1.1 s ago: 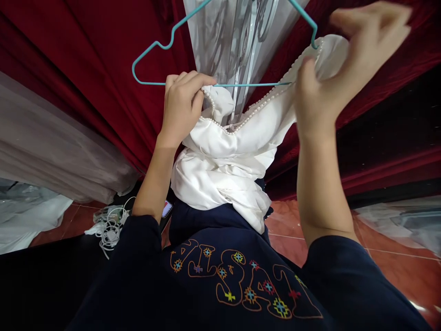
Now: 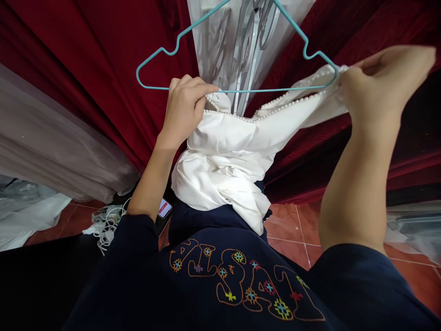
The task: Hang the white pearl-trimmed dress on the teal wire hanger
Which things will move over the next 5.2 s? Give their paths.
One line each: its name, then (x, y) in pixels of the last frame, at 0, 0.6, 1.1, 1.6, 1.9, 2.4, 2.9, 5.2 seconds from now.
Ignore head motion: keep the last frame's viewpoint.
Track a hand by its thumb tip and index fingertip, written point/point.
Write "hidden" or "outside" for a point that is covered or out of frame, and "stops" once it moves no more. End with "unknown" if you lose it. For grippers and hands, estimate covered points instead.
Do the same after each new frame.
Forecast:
white pearl-trimmed dress: (226, 152) (226, 172) (224, 164) (225, 166) (226, 166) (230, 150) (227, 156) (227, 152)
teal wire hanger: (241, 51) (250, 49) (280, 47) (278, 50) (277, 47) (253, 49) (253, 49) (248, 46)
left hand: (214, 95)/(217, 93) (209, 97)/(222, 94) (151, 102)/(160, 102) (212, 45)/(210, 14) (229, 87)/(242, 86) (215, 99)/(233, 95) (215, 98)/(237, 96) (203, 87)/(210, 94)

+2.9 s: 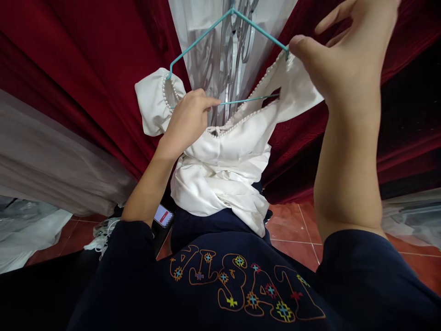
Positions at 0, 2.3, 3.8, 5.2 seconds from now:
white pearl-trimmed dress: (222, 162) (221, 157) (219, 171) (221, 169)
teal wire hanger: (234, 64) (229, 63) (242, 66) (248, 58)
left hand: (205, 109)/(225, 105) (193, 100)/(200, 106) (134, 66)/(145, 58) (178, 69)/(200, 59)

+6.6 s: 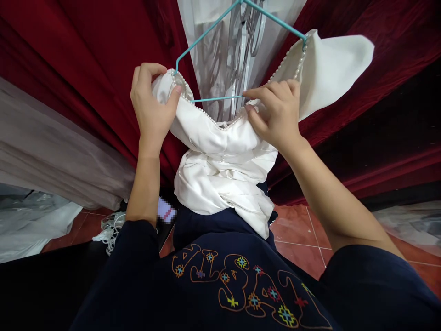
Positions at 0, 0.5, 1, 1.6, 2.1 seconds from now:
left hand: (182, 92)/(166, 77) (172, 89)/(179, 70) (165, 91)/(174, 82) (168, 126)/(174, 120) (192, 102)/(197, 106)
right hand: (248, 107)/(241, 98) (245, 101)/(242, 100) (248, 99)/(246, 99) (244, 98)/(241, 99) (292, 82)/(298, 54)

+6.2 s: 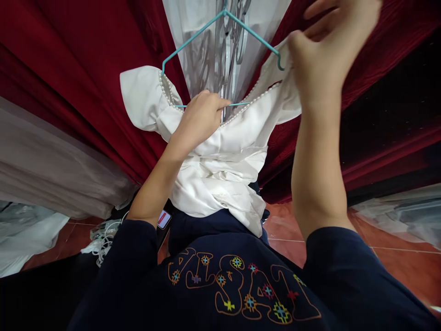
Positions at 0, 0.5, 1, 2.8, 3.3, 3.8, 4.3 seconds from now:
white pearl-trimmed dress: (220, 158) (218, 164) (216, 162) (220, 162) (219, 172) (216, 181) (214, 176)
teal wire hanger: hidden (224, 66) (231, 65) (230, 61) (237, 61) (231, 68) (242, 66)
right hand: (300, 45)/(314, 26) (230, 114)/(228, 102) (232, 117)/(231, 105) (335, 85)/(326, 90) (319, 108)/(326, 110) (238, 94)/(247, 104) (241, 94)/(256, 107)

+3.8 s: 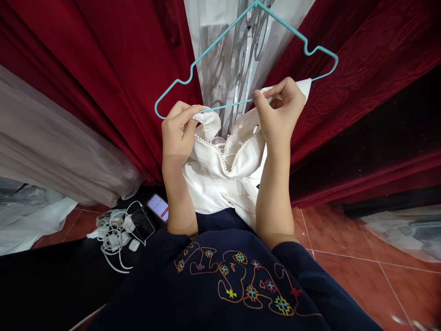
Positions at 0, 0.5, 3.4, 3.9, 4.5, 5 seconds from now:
white pearl-trimmed dress: (224, 178) (221, 173) (221, 158) (221, 156) (220, 164) (228, 166)
teal wire hanger: (249, 63) (262, 61) (245, 56) (242, 61) (245, 59) (243, 62)
left hand: (198, 112)/(210, 110) (134, 112)/(143, 108) (197, 56)/(205, 44) (179, 68)/(167, 58) (180, 110)/(185, 107) (203, 102)/(214, 102)
right hand: (253, 91)/(262, 102) (258, 91)/(272, 105) (269, 72)/(270, 67) (234, 105)/(233, 101) (236, 100)/(233, 102) (289, 81)/(292, 70)

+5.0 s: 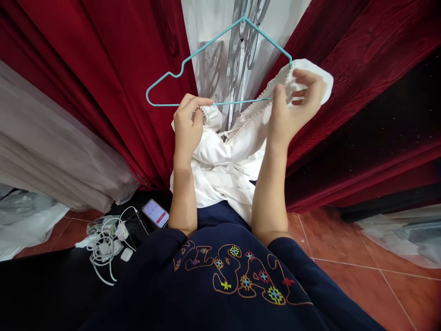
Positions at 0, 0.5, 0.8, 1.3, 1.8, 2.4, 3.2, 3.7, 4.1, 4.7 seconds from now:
white pearl-trimmed dress: (226, 165) (226, 161) (228, 174) (223, 173) (219, 165) (219, 167) (223, 150) (220, 152) (221, 154) (222, 155)
teal wire hanger: (238, 68) (242, 68) (248, 68) (243, 68) (250, 67) (254, 68) (242, 63) (241, 65) stops
left hand: (201, 103)/(212, 104) (205, 110)/(219, 108) (207, 112)/(223, 109) (169, 121)/(173, 111) (155, 69)/(167, 53) (181, 61)/(194, 44) (192, 60)/(216, 61) (194, 60)/(217, 54) (192, 61)/(217, 52) (181, 64)/(195, 49)

